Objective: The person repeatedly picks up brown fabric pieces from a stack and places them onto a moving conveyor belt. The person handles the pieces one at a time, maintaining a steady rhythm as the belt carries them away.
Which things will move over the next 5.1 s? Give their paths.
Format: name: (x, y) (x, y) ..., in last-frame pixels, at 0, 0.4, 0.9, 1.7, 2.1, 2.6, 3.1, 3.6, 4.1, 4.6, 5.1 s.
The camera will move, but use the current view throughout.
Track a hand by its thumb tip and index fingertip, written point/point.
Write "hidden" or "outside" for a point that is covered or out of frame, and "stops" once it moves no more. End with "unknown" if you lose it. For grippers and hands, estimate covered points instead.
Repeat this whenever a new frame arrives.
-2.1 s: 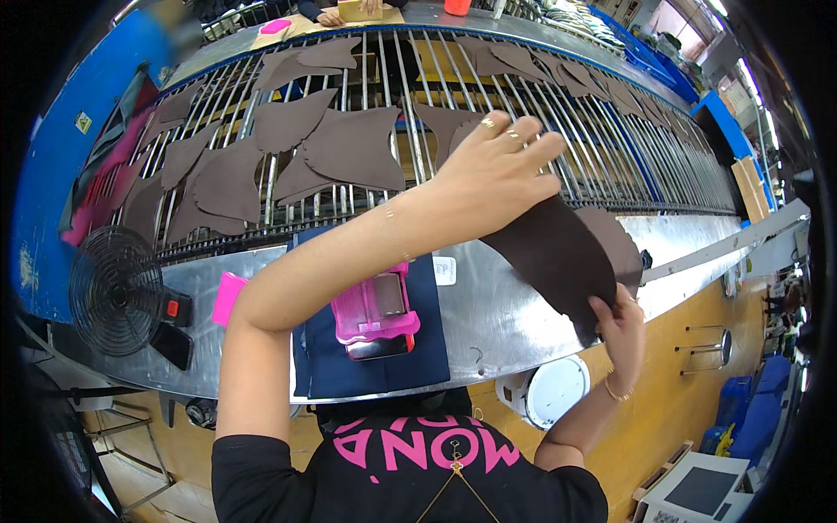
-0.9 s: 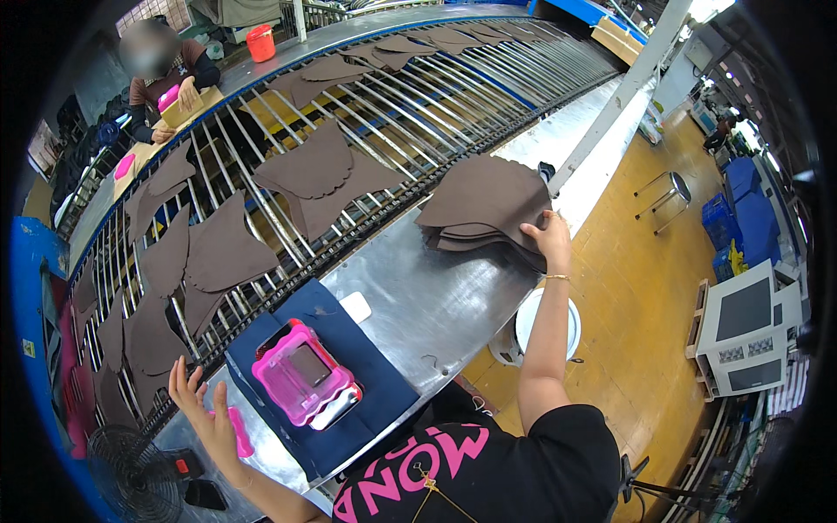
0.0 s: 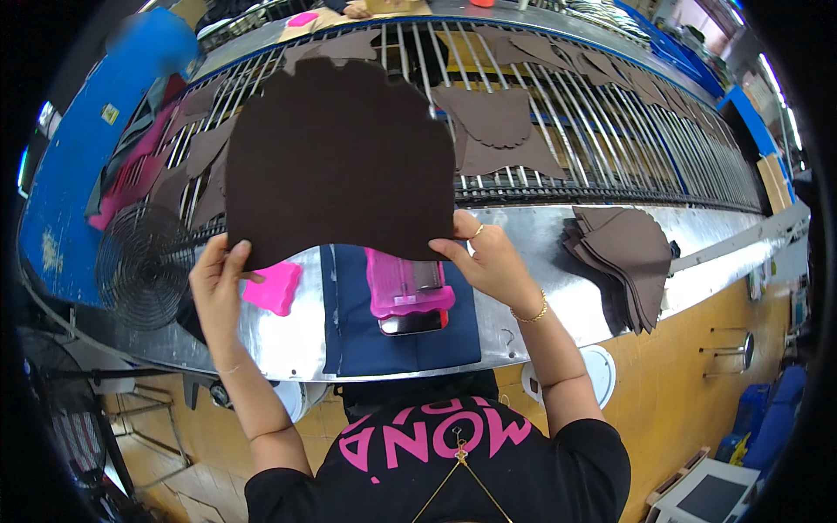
brown scalloped fabric piece: (340, 163) (357, 221) (579, 288) (505, 119) (490, 125) stops
brown scalloped fabric piece: (634, 255) (634, 255) (634, 255) (634, 255) (635, 253) (644, 235) (391, 139) (411, 215) (571, 274) (506, 118) (402, 87)
left hand: (242, 244)/(247, 236) (270, 265)/(271, 260) (453, 278)/(455, 263) (469, 137)/(450, 120) (477, 126)/(464, 132) (377, 154)/(373, 134) (282, 217)/(283, 203) (301, 261)/(301, 259) (468, 251)/(464, 246) (458, 61)/(467, 58) (385, 31)/outside
right hand: (438, 245)/(435, 224) (461, 261)/(451, 254) (615, 300)/(615, 293) (647, 292)/(664, 290) (641, 300)/(664, 300) (664, 291)/(669, 268) (471, 238)/(469, 220) (485, 261)/(480, 255) (596, 312)/(599, 305) (532, 177)/(533, 177) (437, 113)/(440, 110)

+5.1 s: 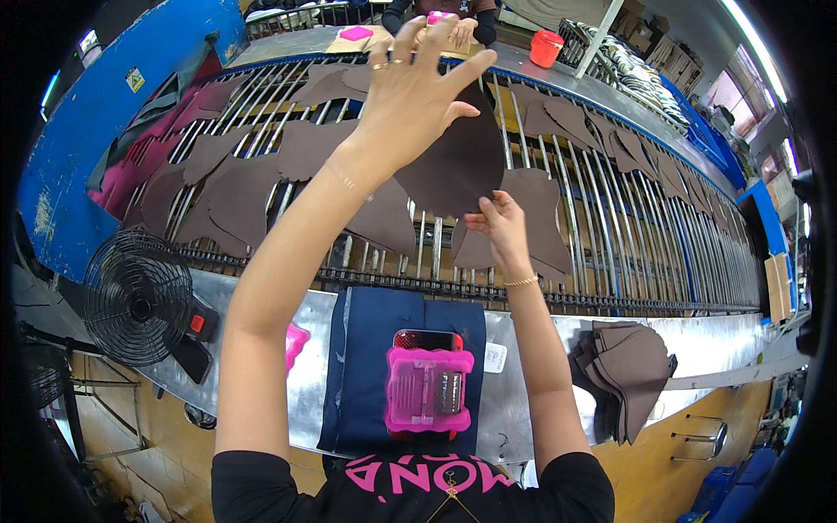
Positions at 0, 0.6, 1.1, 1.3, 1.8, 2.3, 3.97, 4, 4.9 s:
brown scalloped fabric piece: (455, 160) (434, 164) stops
brown scalloped fabric piece: (637, 366) (637, 366) (633, 364) (633, 364) (624, 285) (376, 321) (597, 243) stops
left hand: (464, 100)/(483, 61) (344, 202)/(312, 144) (349, 275)/(326, 220) (360, 294)/(338, 235) (423, 326)/(406, 256) (239, 334)/(241, 329) (333, 331)/(331, 291) (340, 330)/(338, 288) (365, 355)/(366, 307)
right hand: (484, 197)/(486, 190) (477, 185)/(480, 196) (634, 397)/(650, 404) (634, 401)/(652, 404) (634, 388)/(643, 364) (445, 374)/(446, 362) (637, 354)/(652, 356) (642, 371)/(657, 375) (651, 405)/(658, 401)

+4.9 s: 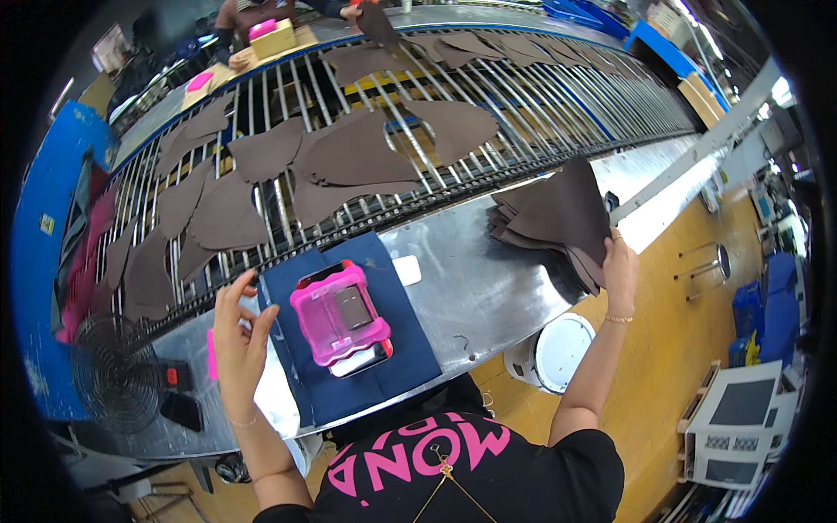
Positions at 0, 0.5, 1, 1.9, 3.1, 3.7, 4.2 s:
brown scalloped fabric piece: (569, 212) (283, 183) (297, 261) (484, 122) (442, 147) stops
brown scalloped fabric piece: hidden (559, 217) (559, 217) (559, 217) (562, 215) (287, 189) (293, 257)
left hand: (272, 314)/(248, 273) (217, 296)/(215, 281) (218, 339)/(216, 340) (319, 258)/(310, 220) (243, 321)/(240, 298) (219, 309)/(224, 298) (213, 341)/(213, 337)
right hand: (603, 240)/(610, 234) (388, 255)/(379, 244) (389, 287)/(379, 285) (555, 141)/(553, 130) (600, 252)/(607, 237) (389, 271)/(380, 246) (388, 288)/(378, 281)

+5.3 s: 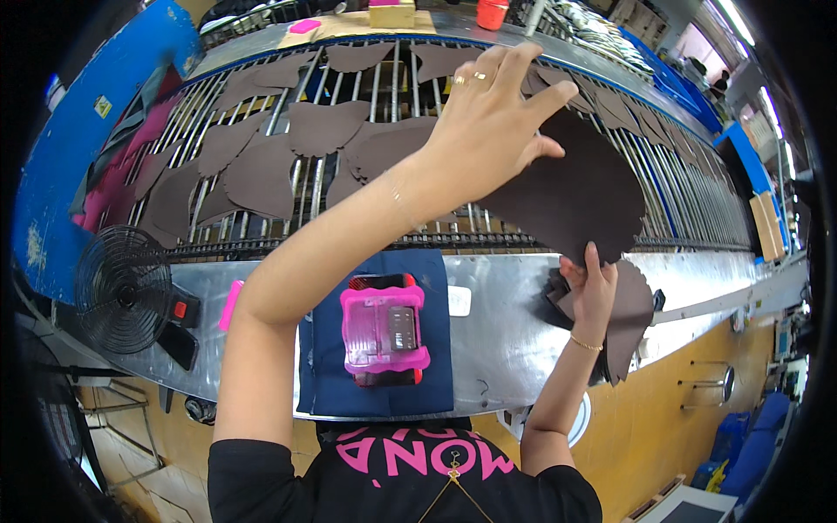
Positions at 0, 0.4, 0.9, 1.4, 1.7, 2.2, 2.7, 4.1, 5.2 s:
brown scalloped fabric piece: (575, 190) (537, 133) (509, 150) stops
brown scalloped fabric piece: (630, 303) (630, 303) (630, 303) (630, 303) (619, 299) (568, 212) (311, 268) (483, 203) (418, 113)
left hand: (548, 143)/(567, 95) (327, 194)/(305, 135) (298, 232)/(270, 182) (326, 260)/(296, 201) (322, 274)/(288, 213) (342, 255)/(320, 197) (194, 288)/(200, 289) (459, 123)/(476, 115) (306, 228)/(290, 184)
right hand: (589, 243)/(584, 238) (529, 163)/(538, 156) (582, 217)/(575, 227) (624, 330)/(644, 330) (626, 329)/(646, 324) (597, 287)/(608, 263) (401, 310)/(394, 285) (500, 269)/(505, 252) (583, 242)/(585, 248)

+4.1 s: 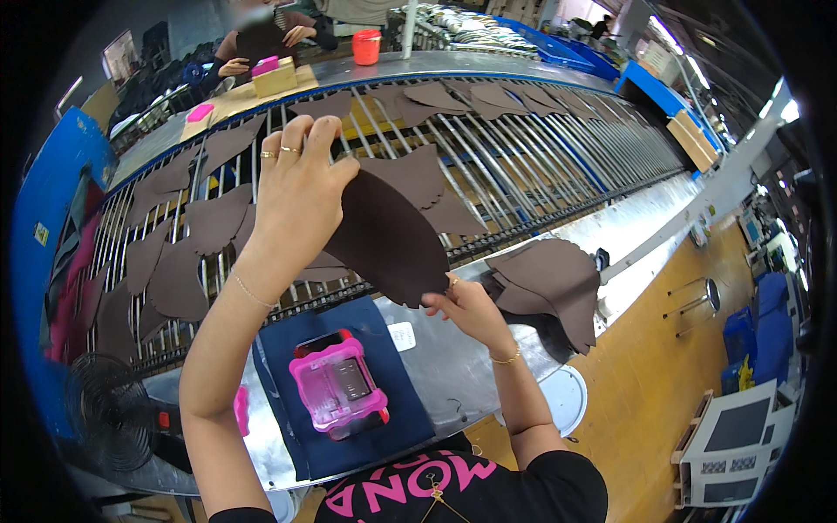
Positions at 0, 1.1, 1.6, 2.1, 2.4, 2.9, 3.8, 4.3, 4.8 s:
brown scalloped fabric piece: (386, 242) (307, 178) stops
brown scalloped fabric piece: (556, 277) (556, 277) (556, 277) (550, 260) (386, 239) (242, 360) (440, 291) (410, 199) (395, 195)
left hand: (331, 183)/(342, 170) (241, 316)/(215, 281) (263, 341)/(236, 301) (277, 342)/(246, 299) (273, 341)/(255, 306) (167, 405)/(166, 399) (404, 245)/(405, 239) (367, 208)/(398, 152) (238, 272)/(212, 221)
right hand: (424, 295)/(426, 277) (501, 238)/(506, 243) (571, 302)/(592, 303) (572, 303)/(579, 281) (469, 312)/(470, 283) (335, 372)/(331, 359) (547, 318)/(576, 265) (403, 238)/(399, 233) (387, 220)/(383, 238)

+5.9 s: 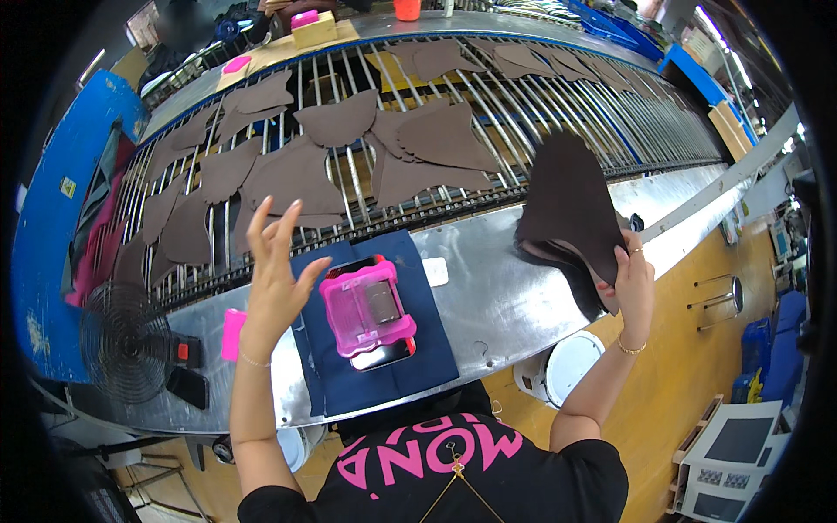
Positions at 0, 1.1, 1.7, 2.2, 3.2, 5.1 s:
brown scalloped fabric piece: (572, 203) (414, 273) (547, 139) (513, 130) stops
brown scalloped fabric piece: hidden (597, 236) (597, 236) (597, 236) (589, 224) (552, 132)
left hand: (326, 258)/(297, 200) (309, 290)/(308, 285) (381, 218)/(377, 193) (251, 261)/(243, 234) (280, 277)/(270, 243) (321, 233)/(319, 199)
right hand: (615, 254)/(615, 236) (481, 293)/(475, 289) (560, 203)/(562, 187) (537, 135)/(555, 144) (619, 267)/(619, 255) (606, 169)/(603, 162)

